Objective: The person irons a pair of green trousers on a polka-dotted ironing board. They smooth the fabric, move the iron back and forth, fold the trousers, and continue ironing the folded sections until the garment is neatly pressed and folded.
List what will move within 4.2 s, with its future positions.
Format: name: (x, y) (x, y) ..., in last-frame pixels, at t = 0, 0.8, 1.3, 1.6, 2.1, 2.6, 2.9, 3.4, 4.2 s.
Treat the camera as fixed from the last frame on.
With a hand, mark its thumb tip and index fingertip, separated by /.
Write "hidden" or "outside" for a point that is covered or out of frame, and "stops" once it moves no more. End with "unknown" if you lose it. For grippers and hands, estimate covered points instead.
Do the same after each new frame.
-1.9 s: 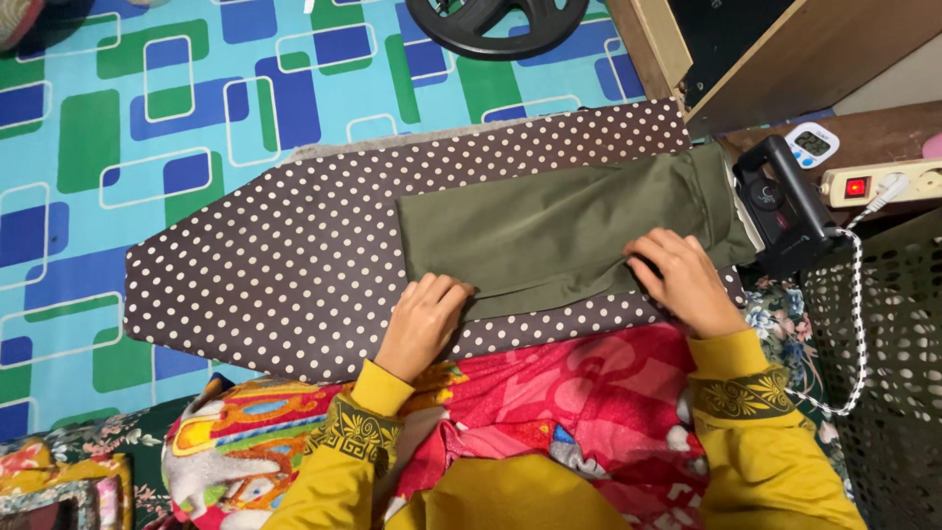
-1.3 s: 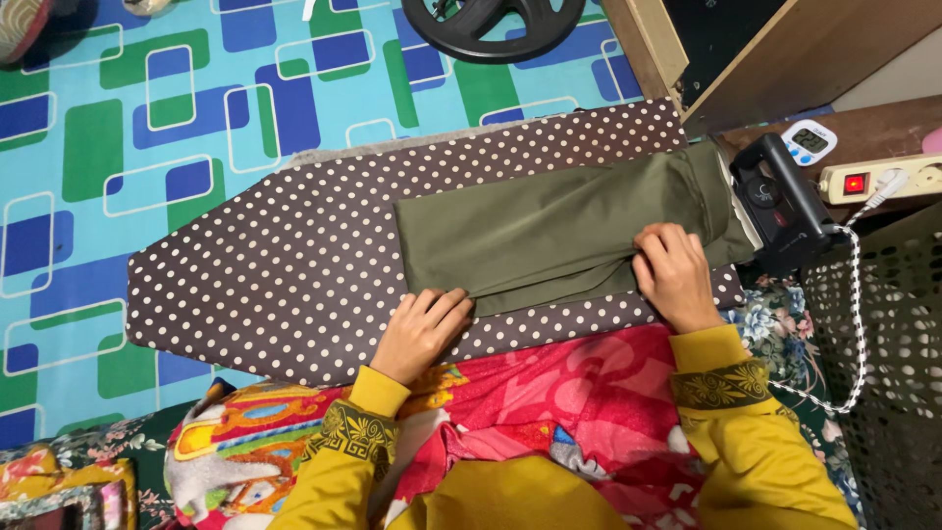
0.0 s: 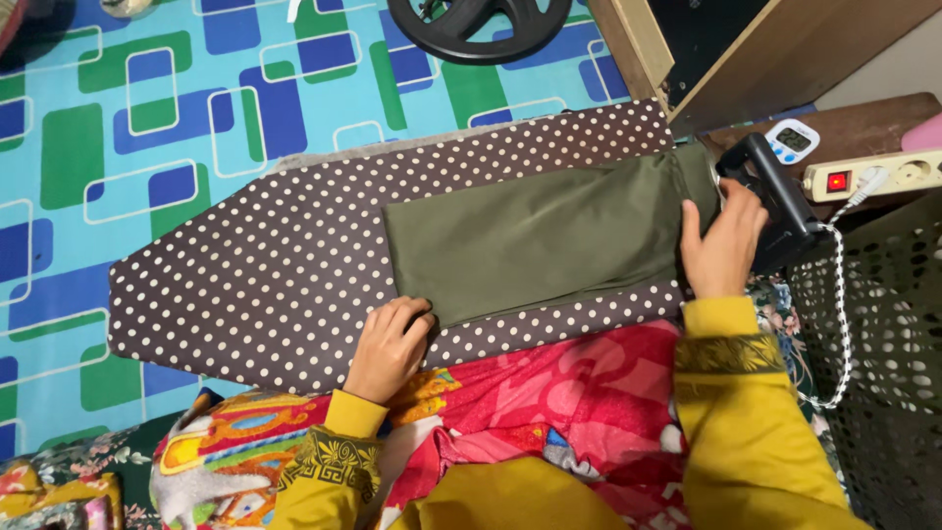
black and silver iron: (773, 199) (773, 199) (773, 199) (773, 199) (773, 199) (773, 199) (773, 199) (773, 199) (746, 194)
left hand: (423, 334)/(430, 319) (465, 308)/(444, 292) (524, 309)/(536, 283) (544, 301)/(554, 285) (517, 322)/(524, 308) (644, 257)/(654, 205) (651, 264)/(655, 212) (472, 293)/(448, 247) (664, 242)/(678, 189)
right hand: (686, 208)/(720, 185) (727, 213)/(721, 175) (666, 285)/(644, 253) (659, 271)/(658, 258) (671, 279)/(662, 263) (674, 266)/(671, 243) (650, 215)/(652, 180) (656, 222)/(659, 185) (736, 191)/(767, 154)

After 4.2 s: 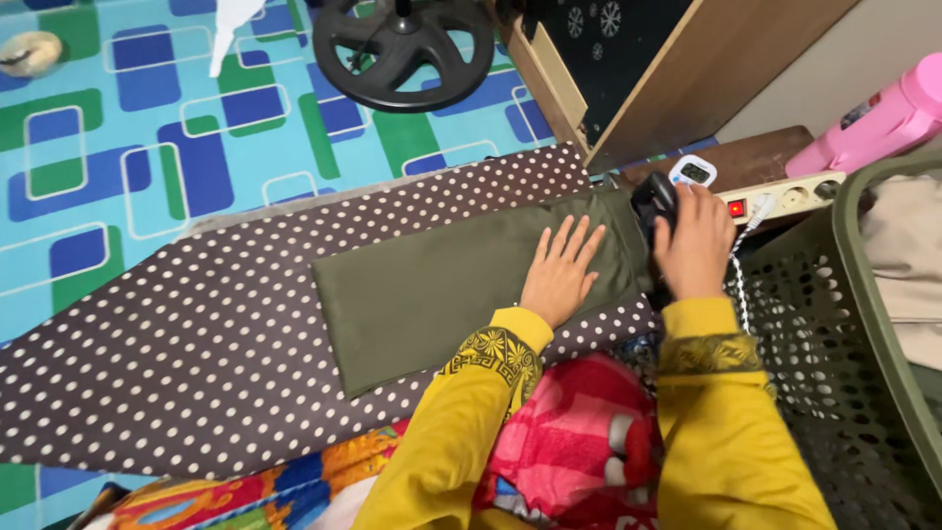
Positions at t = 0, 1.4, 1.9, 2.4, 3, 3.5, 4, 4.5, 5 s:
green trousers: (486, 287) (486, 287) (486, 287) (486, 287) (486, 287) (486, 287) (486, 287) (486, 287) (469, 306)
black and silver iron: (659, 228) (596, 240) (605, 266) (566, 276) (562, 283) (526, 284) (517, 289) (497, 287) (484, 279)
left hand: (596, 274)/(602, 224) (492, 278)/(455, 238) (436, 311)/(396, 274) (431, 315)/(388, 279) (418, 321)/(375, 286) unknown
right hand: (654, 221)/(676, 186) (591, 202)/(607, 173) (610, 225)/(630, 197) (565, 234)/(577, 196) (564, 235)/(581, 203) (530, 237)/(543, 205) (519, 240)/(533, 211) (499, 238)/(513, 206) (484, 224)/(498, 189)

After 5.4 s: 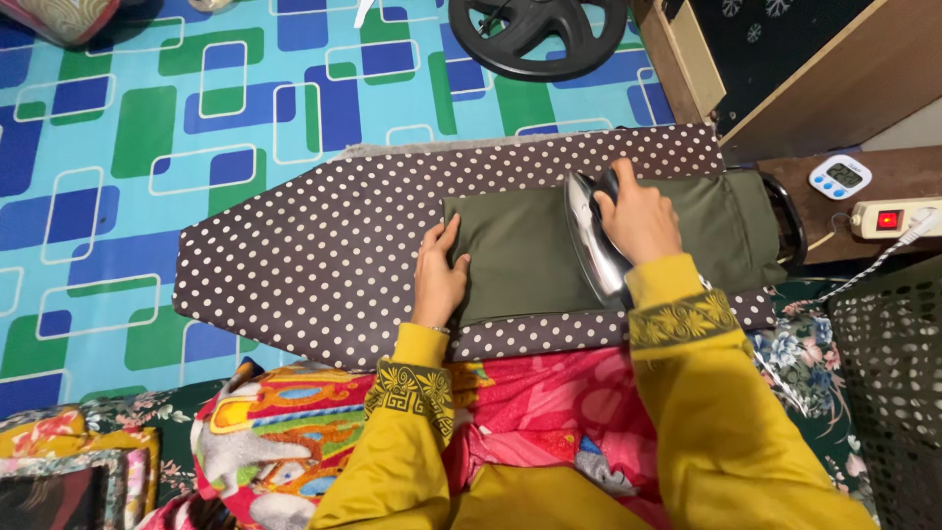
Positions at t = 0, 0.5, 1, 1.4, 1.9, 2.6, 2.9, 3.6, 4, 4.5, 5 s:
green trousers: (574, 262) (586, 242) (598, 252) (614, 255) (591, 251) stops
black and silver iron: (601, 236) (579, 247) (556, 251) (533, 265) (504, 263) (484, 242) (493, 261) (488, 272) (496, 292) (497, 279) (493, 276)
left hand: (466, 257)/(454, 216) (464, 260)/(451, 217) (462, 260)/(448, 217) (461, 262)/(445, 217) (457, 288)/(427, 248) (452, 311)/(430, 302) (454, 321)/(436, 314) (457, 338)/(436, 331) (459, 348)/(437, 341) stops
right hand: (598, 196)/(615, 168) (576, 213)/(592, 186) (552, 212)/(567, 186) (526, 236)/(535, 206) (495, 236)/(503, 209) (469, 217)/(468, 188) (477, 240)/(473, 208) (472, 266)/(461, 233) (485, 288)/(469, 258) (479, 267)/(474, 236) (478, 266)/(469, 234)

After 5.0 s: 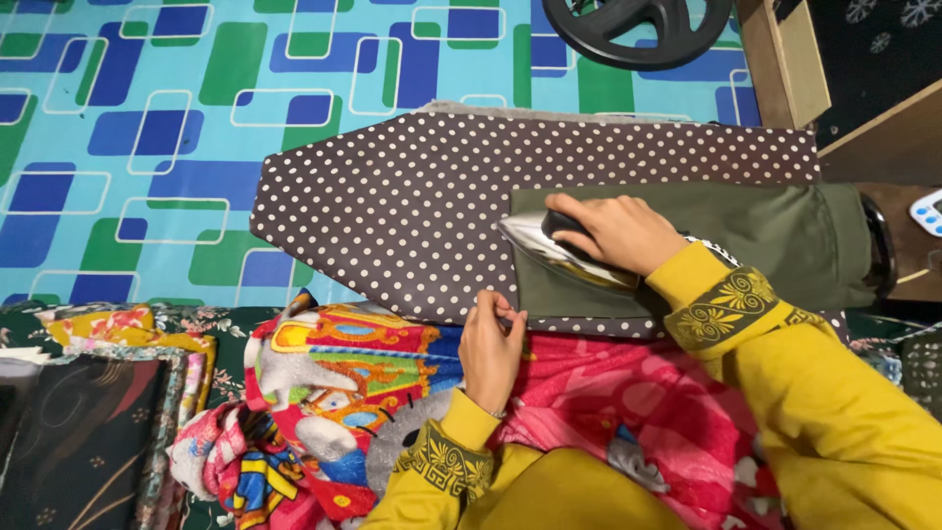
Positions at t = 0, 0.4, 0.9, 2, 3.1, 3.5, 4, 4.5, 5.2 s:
black and silver iron: (571, 247) (573, 287) (576, 282) (559, 263) (555, 234) (544, 246) (569, 209) (562, 205) (615, 231)
left hand: (522, 312)/(502, 308) (466, 273)/(456, 267) (528, 208)/(510, 178) (508, 286)/(502, 277) (509, 301)/(508, 280) (509, 302)/(508, 281) (510, 301)/(508, 282) (514, 263)/(503, 241) (523, 260)/(522, 232)
right hand: (558, 234)/(553, 201) (568, 291)/(551, 260) (576, 295)/(558, 267) (548, 261)/(537, 230) (538, 228)/(534, 200) (529, 239)/(521, 210) (553, 189)/(554, 154) (542, 181)/(544, 146) (603, 192)/(619, 159)

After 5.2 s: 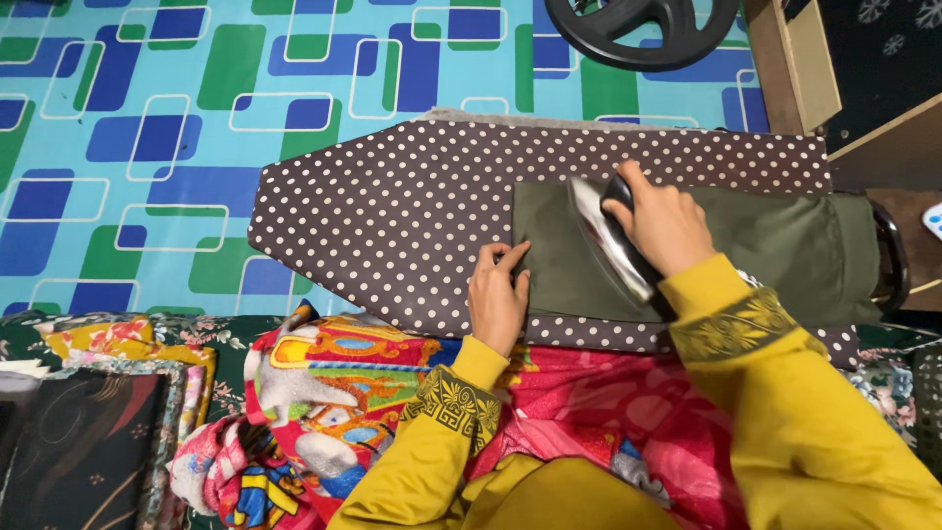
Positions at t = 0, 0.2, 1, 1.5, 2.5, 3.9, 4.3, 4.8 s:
black and silver iron: (618, 243) (601, 268) (569, 253) (559, 243) (588, 259) (768, 270) (767, 255) (781, 246)
right hand: (606, 204)/(622, 170) (591, 240)/(603, 211) (559, 224)/(575, 193) (548, 203)/(564, 170) (580, 227)/(597, 198) (767, 231)/(810, 208) (768, 215)/(812, 191) (782, 201)/(823, 183)

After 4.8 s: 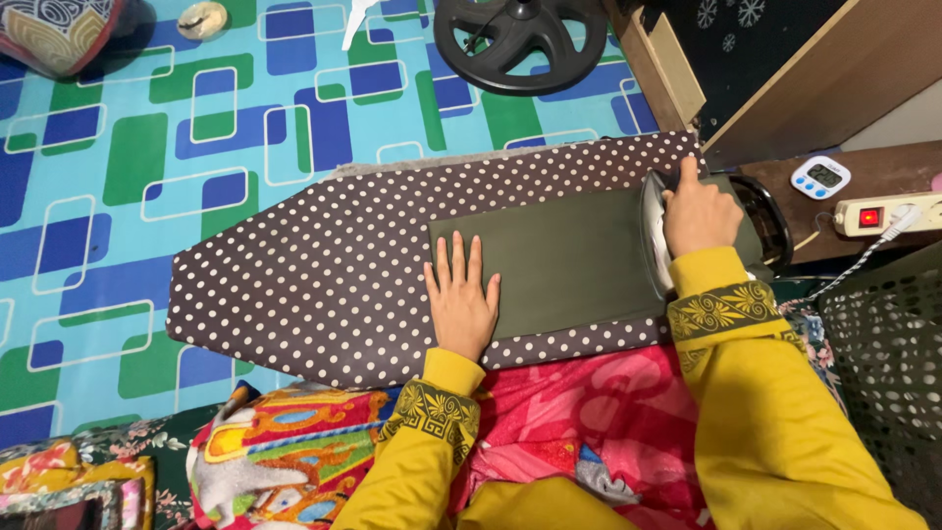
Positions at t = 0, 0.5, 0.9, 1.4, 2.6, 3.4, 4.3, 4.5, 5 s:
green trousers: (589, 261) (589, 261) (589, 261) (601, 249) (545, 264) (566, 257) (579, 250) (580, 254) (583, 258)
black and silver iron: (665, 236) (697, 261) (721, 230) (746, 226) (774, 215) (792, 231) stops
right hand: (663, 194)/(690, 173) (693, 229)/(723, 215) (724, 196)/(759, 175) (757, 191)/(797, 170) (773, 181)/(812, 164) (513, 276)/(531, 236) (538, 250)/(534, 235) (544, 253)/(542, 234) (555, 269)/(552, 224)

